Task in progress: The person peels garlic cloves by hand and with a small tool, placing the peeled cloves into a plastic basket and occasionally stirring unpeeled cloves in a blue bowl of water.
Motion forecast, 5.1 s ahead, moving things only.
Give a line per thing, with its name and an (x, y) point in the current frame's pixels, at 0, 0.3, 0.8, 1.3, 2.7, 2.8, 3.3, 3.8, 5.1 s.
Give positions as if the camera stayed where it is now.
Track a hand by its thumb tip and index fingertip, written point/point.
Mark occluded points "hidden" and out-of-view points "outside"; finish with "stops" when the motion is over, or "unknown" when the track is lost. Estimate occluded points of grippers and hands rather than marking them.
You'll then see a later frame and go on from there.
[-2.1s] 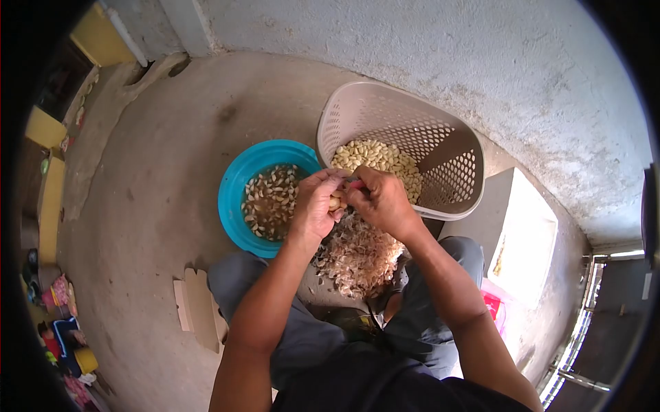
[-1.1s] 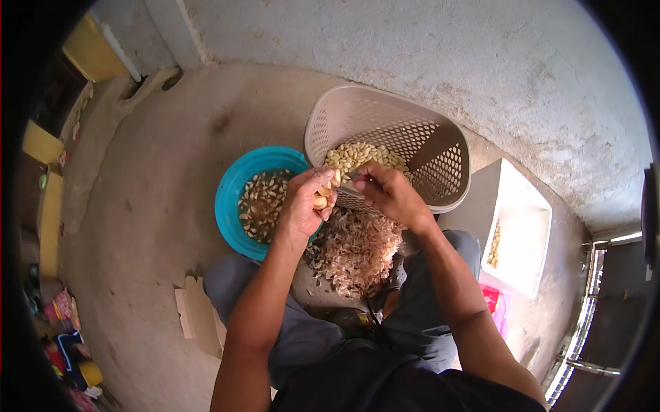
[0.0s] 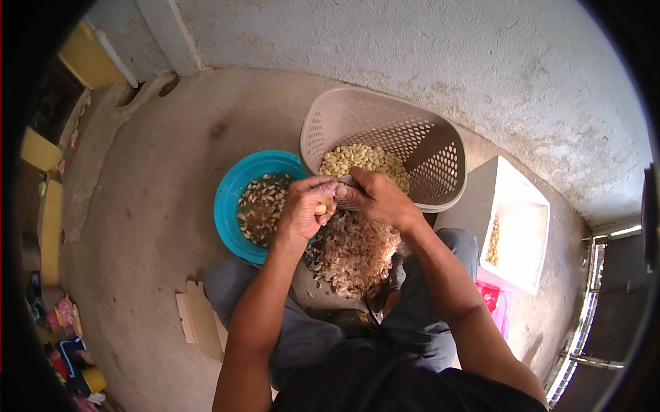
right hand: (340, 193)/(354, 189) (339, 198)/(354, 194) (340, 195)/(354, 195) (339, 215)/(353, 209) (337, 195)/(350, 196) (339, 193)/(352, 194) (340, 200)/(351, 202) (350, 224)/(353, 212) (349, 189)/(360, 196)

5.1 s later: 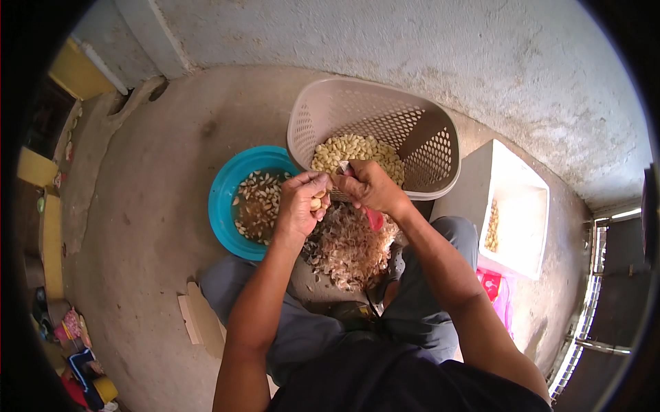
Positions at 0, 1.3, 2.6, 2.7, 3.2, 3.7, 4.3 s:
red utility knife: (365, 205) (380, 209) (385, 214) (385, 214) (388, 213) (381, 205) (372, 195)
left hand: (323, 177)/(328, 176) (328, 176)/(333, 174) (329, 179)/(332, 180) (328, 179)/(333, 179) (330, 183)/(335, 183) (324, 175)/(329, 177) (334, 181)/(339, 186)
right hand: (336, 181)/(348, 187) (336, 181)/(345, 178) (334, 186)/(346, 184) (335, 187)/(347, 184) (333, 187)/(347, 187) (339, 196)/(350, 189) (345, 182)/(345, 177)

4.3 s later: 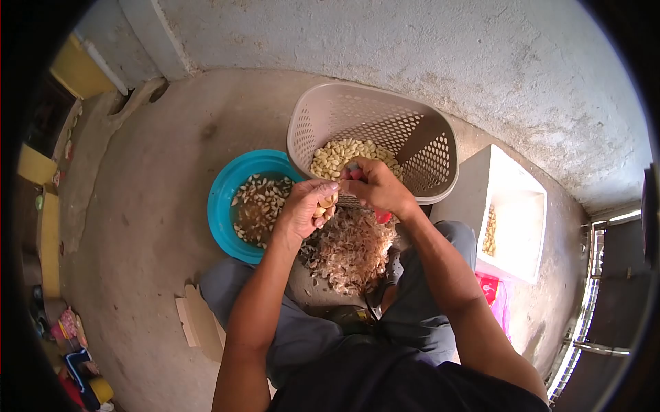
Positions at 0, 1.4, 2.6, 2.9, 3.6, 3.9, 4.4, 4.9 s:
red utility knife: (371, 199) hidden (368, 218) (365, 213) (370, 218) (366, 217) (363, 214) (360, 220)
left hand: (334, 185)/(339, 189) (339, 195)/(344, 195) (343, 203)/(341, 199) (341, 197)/(339, 198) stops
right hand: (345, 186)/(345, 180) (344, 200)/(344, 194) (346, 190)/(350, 186) (343, 188)/(347, 186) (353, 179)/(354, 183) (349, 181)/(351, 185) (342, 183)/(345, 184) (343, 184)/(345, 189)

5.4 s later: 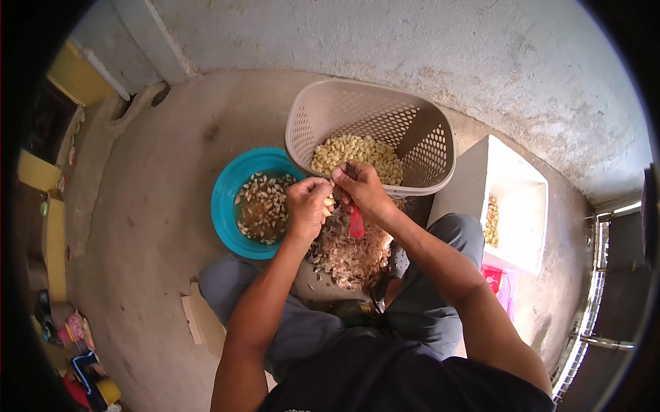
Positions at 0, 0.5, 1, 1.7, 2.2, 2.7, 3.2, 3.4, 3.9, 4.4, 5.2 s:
red utility knife: (355, 211) (357, 209) (358, 209) (363, 198) (364, 201) (365, 205) (367, 209) (358, 208) (356, 213) (353, 217) (362, 211)
handful of garlic cloves: (328, 205) (327, 206) (324, 204) (319, 200) (330, 208) (321, 201) (319, 201) (318, 200) (317, 203) (313, 202) (324, 201)
single pale garlic clove: (332, 182) hidden hidden (337, 170) hidden hidden hidden hidden hidden hidden hidden
left hand: (329, 185)/(332, 185) (328, 186)/(331, 189) (324, 184)/(326, 188) (321, 178)/(323, 182) (342, 190)/(341, 195) (328, 179)/(332, 182) (321, 173)/(329, 178) (322, 173)/(328, 176) (322, 181)/(325, 180) (317, 181)/(320, 181) (325, 180)/(329, 183)
right hand: (334, 175)/(336, 180) (333, 183)/(334, 183) (334, 185)/(332, 182) (344, 170)/(341, 169) (365, 157)/(370, 154) (352, 197)/(348, 189) (334, 177)/(338, 184) (333, 173)/(336, 182) (332, 184)/(337, 180) (327, 183)/(330, 190) (333, 182)/(331, 178)

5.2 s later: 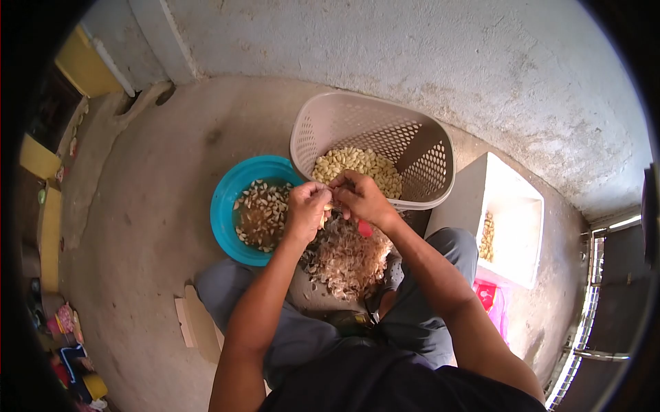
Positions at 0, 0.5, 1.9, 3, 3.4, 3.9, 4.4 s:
left hand: (329, 190)/(332, 194) (331, 186)/(333, 190) (330, 187)/(333, 190) (328, 185)/(332, 191) (330, 187)/(334, 193) (340, 187)/(342, 189) (320, 180)/(328, 183)

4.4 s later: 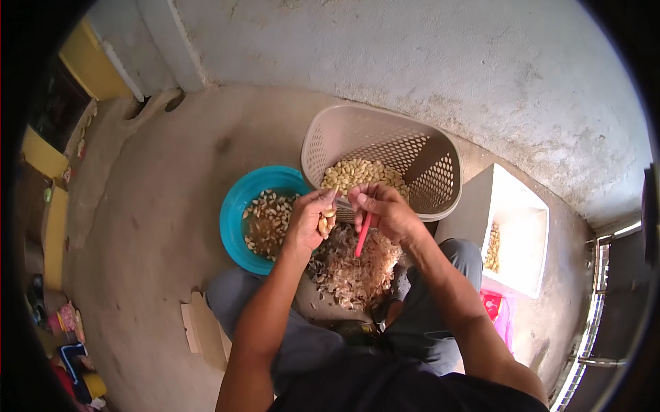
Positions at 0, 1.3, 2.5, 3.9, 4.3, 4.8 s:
red utility knife: (365, 227) hidden hidden (379, 218) (379, 226) (369, 226)
handful of garlic cloves: (325, 221) (333, 227) (336, 230) stops
single pale garlic clove: hidden (347, 197) (343, 202) (362, 201) hidden hidden
left hand: (331, 192)/(339, 195) (338, 199)/(346, 204) (335, 202)/(343, 205) (343, 202)/(344, 205) stops
right hand: (356, 198)/(348, 189) (349, 202)/(359, 205) (345, 214)/(356, 207) (362, 189)/(363, 194) (355, 198)/(358, 197) (349, 194)/(351, 199)

